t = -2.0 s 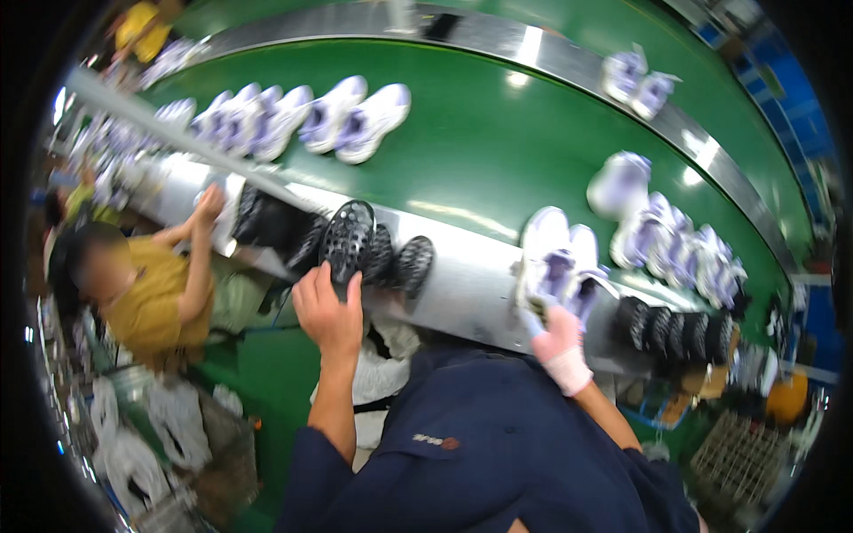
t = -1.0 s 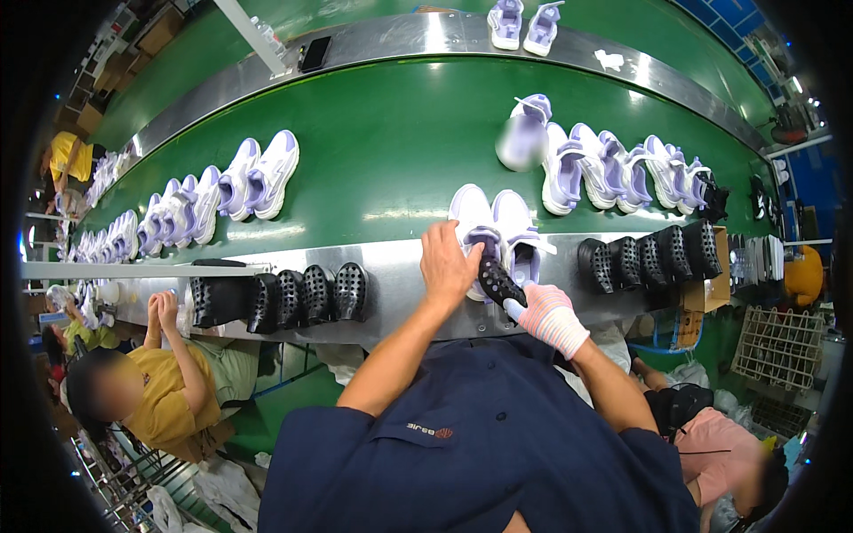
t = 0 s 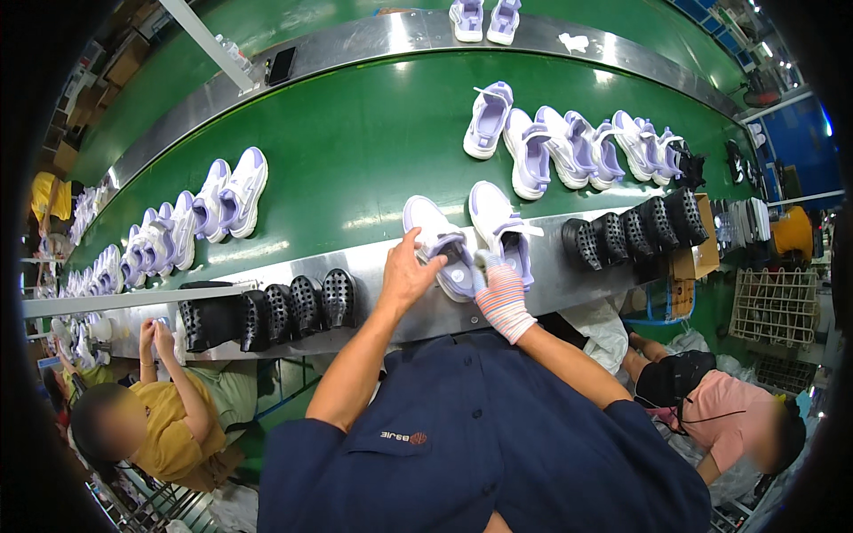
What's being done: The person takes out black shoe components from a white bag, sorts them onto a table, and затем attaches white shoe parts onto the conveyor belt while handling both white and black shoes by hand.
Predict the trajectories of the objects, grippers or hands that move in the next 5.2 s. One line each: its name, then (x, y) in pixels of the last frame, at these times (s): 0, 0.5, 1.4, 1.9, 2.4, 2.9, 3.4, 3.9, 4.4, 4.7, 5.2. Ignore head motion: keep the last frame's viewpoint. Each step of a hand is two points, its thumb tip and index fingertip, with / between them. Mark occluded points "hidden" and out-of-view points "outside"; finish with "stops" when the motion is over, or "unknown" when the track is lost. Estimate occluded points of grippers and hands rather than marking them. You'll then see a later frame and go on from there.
white and lilac sneaker: (437, 244) (433, 240) (411, 255) (284, 171) (277, 187) stops
white and lilac sneaker: (501, 233) (501, 233) (451, 244) (325, 168) (315, 172) stops
white and lilac sneaker: (488, 120) (488, 120) (488, 120) (488, 120) (480, 107) (454, 198) (451, 234) (445, 242) stops
white and lilac sneaker: (528, 155) (528, 155) (528, 155) (528, 155) (528, 155) (501, 186) (531, 219) (531, 219) (499, 232) (496, 224) (505, 226)
white and lilac sneaker: (565, 147) (565, 147) (565, 147) (549, 143) (575, 128) (566, 130) stops
black perforated shoe insert: (453, 253) (441, 262) (418, 276) hidden hidden hidden hidden hidden hidden hidden hidden
black perforated shoe insert: hidden hidden hidden hidden hidden (638, 232) (636, 234) (609, 259) (537, 277) (513, 238) (508, 233)
left hand: (440, 261)/(413, 231) (427, 275)/(418, 238) (467, 306)/(455, 288) (319, 205)/(309, 191) (463, 162)/(475, 151) (468, 247)/(472, 235) (487, 281)/(486, 270) (590, 250)/(577, 209) (497, 237)/(488, 205) (498, 226)/(500, 222) (503, 235)/(503, 205)
right hand: (466, 274)/(470, 259) (458, 266)/(465, 259) (481, 271)/(487, 258) (572, 183)/(578, 165) (586, 161)/(592, 163) (498, 258)/(495, 254) (629, 256)/(651, 251) (619, 277)/(617, 268) (537, 286)/(546, 290) (514, 253)/(519, 246) (512, 244)/(519, 236)

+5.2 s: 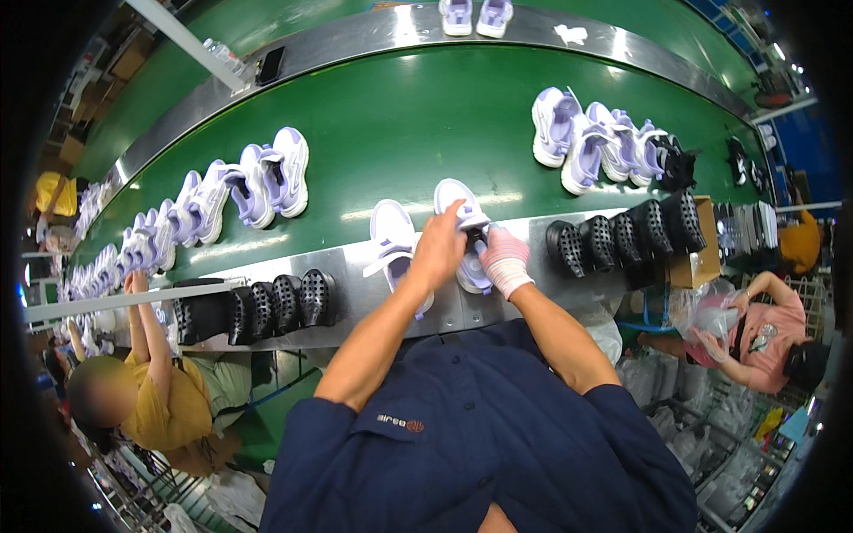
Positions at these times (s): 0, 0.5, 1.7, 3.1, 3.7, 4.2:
white and lilac sneaker: (396, 249) (422, 242) (437, 234) (437, 249) stops
white and lilac sneaker: (464, 232) (471, 245) (487, 244) stops
black perforated shoe insert: (475, 239) (484, 252) (492, 262) stops
black perforated shoe insert: hidden (286, 304) (447, 305) hidden hidden hidden
left hand: (466, 241)/(466, 209) (421, 290)/(410, 274) (440, 266)/(438, 261) (421, 271)/(416, 251) (422, 267)/(416, 252) (439, 272)/(445, 253)
right hand: (484, 249)/(492, 241) (493, 265)/(511, 252) (440, 326)/(470, 310) (451, 256)/(440, 247) (455, 263)/(436, 261) (465, 258)/(459, 244)

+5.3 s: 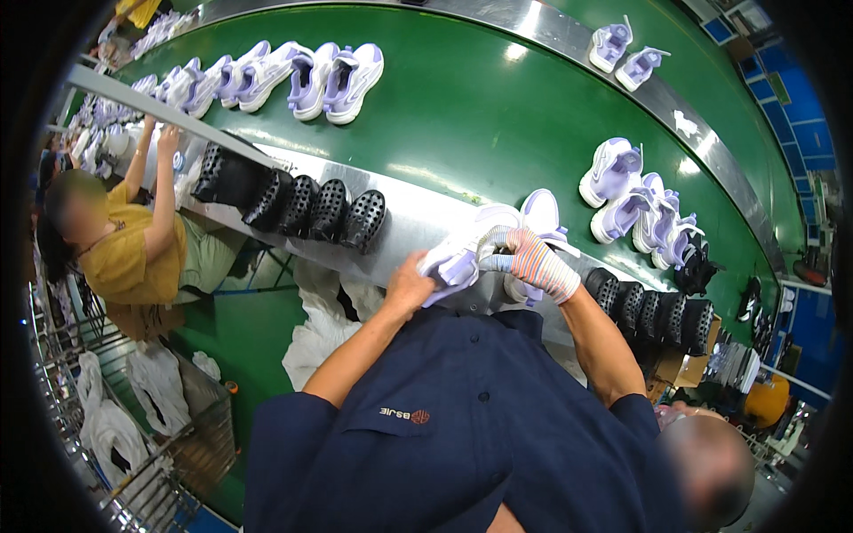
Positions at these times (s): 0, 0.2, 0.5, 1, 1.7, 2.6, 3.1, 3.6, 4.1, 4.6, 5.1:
white and lilac sneaker: (464, 251) (448, 256) (446, 264) (443, 278) (451, 239) stops
white and lilac sneaker: (538, 233) (538, 233) (538, 233) (538, 233) (538, 233) (569, 252) (573, 261) (592, 264) (580, 267) (564, 261) (588, 273)
black perforated shoe insert: (526, 246) (526, 246) (526, 246) (526, 246) (526, 246) (561, 266) hidden hidden hidden hidden hidden
left hand: (438, 279)/(430, 250) (411, 270)/(423, 230) (407, 264)/(435, 230) (416, 266)/(452, 241) (423, 262)/(413, 253) (517, 272)/(509, 259) (514, 243)/(497, 252) (524, 276)/(537, 268) (513, 289)/(518, 281) (509, 278)/(493, 273) (508, 269)/(504, 274)
right hand: (481, 266)/(480, 260) (470, 283)/(471, 275) (461, 287)/(463, 279) (455, 286)/(458, 280) (467, 264)/(480, 244) (517, 275)/(530, 274) (530, 272)/(527, 258) (510, 285)/(514, 295) (505, 290)/(508, 292) (488, 287)/(488, 285) (528, 252)/(521, 262)

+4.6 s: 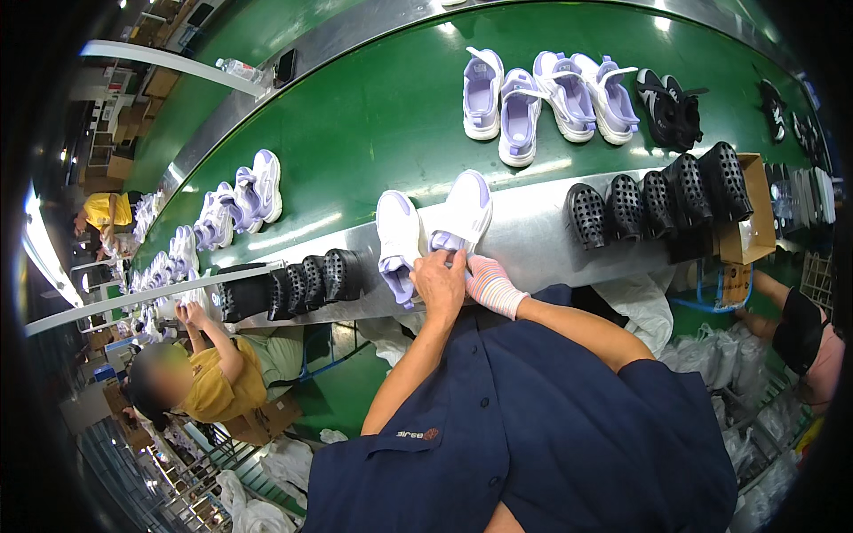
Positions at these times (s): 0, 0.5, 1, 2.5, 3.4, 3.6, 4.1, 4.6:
white and lilac sneaker: (399, 247) (399, 247) (399, 247) (399, 239) (408, 239) (406, 224) (293, 187) (293, 187)
white and lilac sneaker: (462, 220) (465, 226) (463, 227) (445, 224) (448, 221) (451, 211) (337, 161) (327, 171)
white and lilac sneaker: (482, 93) (482, 93) (482, 93) (482, 93) (482, 93) (482, 93) (482, 93) (439, 88)
white and lilac sneaker: (565, 96) (565, 96) (565, 96) (565, 96) (565, 96) (565, 96) (544, 100) (556, 61)
white and lilac sneaker: (608, 99) (608, 99) (608, 99) (608, 99) (608, 99) (608, 99) (581, 101) (594, 90)
left hand: (464, 255)/(451, 258) (454, 249)/(459, 254) (444, 252)/(449, 257) (425, 298)/(428, 282) (464, 303)/(465, 264) (451, 268)/(442, 255) (344, 196)/(335, 185) (451, 140)/(459, 124)
right hand: (459, 271)/(465, 268) (445, 229)/(449, 239) (467, 248)/(467, 251) (464, 247)/(463, 229) (489, 233)/(482, 213) (485, 234)/(486, 220) (561, 146)/(567, 119) (527, 148)/(537, 128)

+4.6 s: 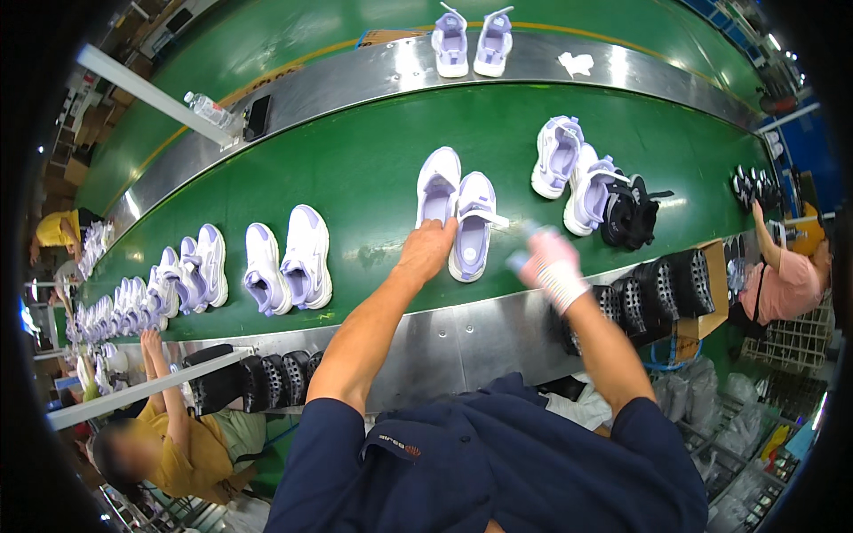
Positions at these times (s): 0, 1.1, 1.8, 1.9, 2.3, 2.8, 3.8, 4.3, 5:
white and lilac sneaker: (437, 191) (393, 335) (393, 335) (393, 335) (393, 335) (394, 341) (425, 339) (430, 335) (430, 318)
white and lilac sneaker: (472, 225) (457, 330) (439, 326) (441, 319) (471, 315) (467, 309) (488, 311) stops
black perforated shoe insert: (632, 304) (640, 308) (480, 373) (468, 359) (483, 325) (472, 315) (504, 322) stops
black perforated shoe insert: hidden hidden hidden hidden (289, 455) (289, 455) (210, 479) (373, 459) (433, 390)
left hand: (441, 243)/(451, 227) (487, 380)/(484, 371) (443, 331)/(429, 308) (434, 316)/(430, 302) (473, 333)/(451, 288) (414, 373)/(388, 353) (287, 407)/(268, 408) (419, 361)/(418, 353) (445, 321)/(448, 311)
right hand: (519, 259)/(528, 237) (636, 333)/(656, 323) (487, 383)/(507, 377) (477, 365)/(497, 363) (493, 334)/(506, 319) (478, 322)/(489, 316) (448, 377)/(456, 365) (423, 415)/(437, 385) (457, 346)/(473, 341)

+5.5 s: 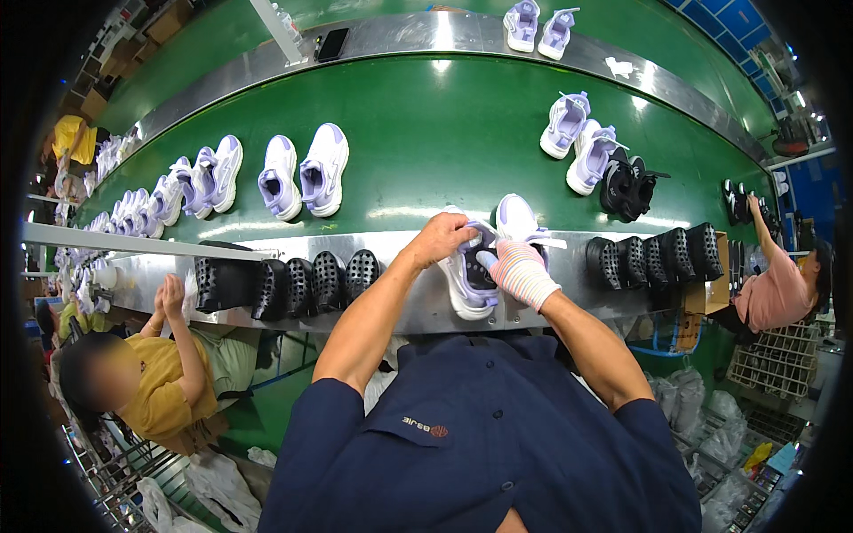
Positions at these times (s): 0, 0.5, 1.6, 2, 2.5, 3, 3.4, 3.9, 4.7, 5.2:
white and lilac sneaker: (467, 269) (466, 242) (451, 241) (348, 161) (344, 166) stops
white and lilac sneaker: (521, 232) (521, 232) (488, 234) (391, 162) (380, 161) stops
white and lilac sneaker: (564, 125) (564, 125) (564, 125) (564, 125) (503, 189) (483, 242) (474, 233) (474, 233) (474, 233) (476, 243)
white and lilac sneaker: (590, 157) (590, 157) (590, 157) (586, 140) (540, 200) (518, 262) (530, 262) (534, 241) (530, 252) (525, 252)
black perforated shoe insert: (536, 251) (536, 251) (489, 248) hidden hidden hidden hidden hidden hidden hidden
black perforated shoe insert: (478, 268) (483, 250) (494, 251) hidden hidden hidden hidden hidden hidden hidden
black perforated shoe insert: hidden hidden hidden hidden (656, 266) (656, 266) (668, 268) (562, 286) (528, 265) (526, 262)
left hand: (474, 234)/(471, 239) (471, 258)/(452, 217) (491, 315)/(491, 280) (389, 204)/(380, 188) (472, 243)/(468, 215) (460, 265)/(455, 237) (531, 273)/(533, 252) (575, 268)/(568, 244) (519, 271)/(517, 220) (489, 289)/(469, 252)
right hand: (484, 259)/(497, 260) (488, 271)/(507, 261) (500, 271)/(508, 264) (551, 169)/(566, 145) (516, 245)/(512, 241) (655, 280)/(675, 282) (666, 290)/(681, 285) (566, 311)/(572, 316) (535, 285)/(551, 278) (535, 273)/(537, 265)

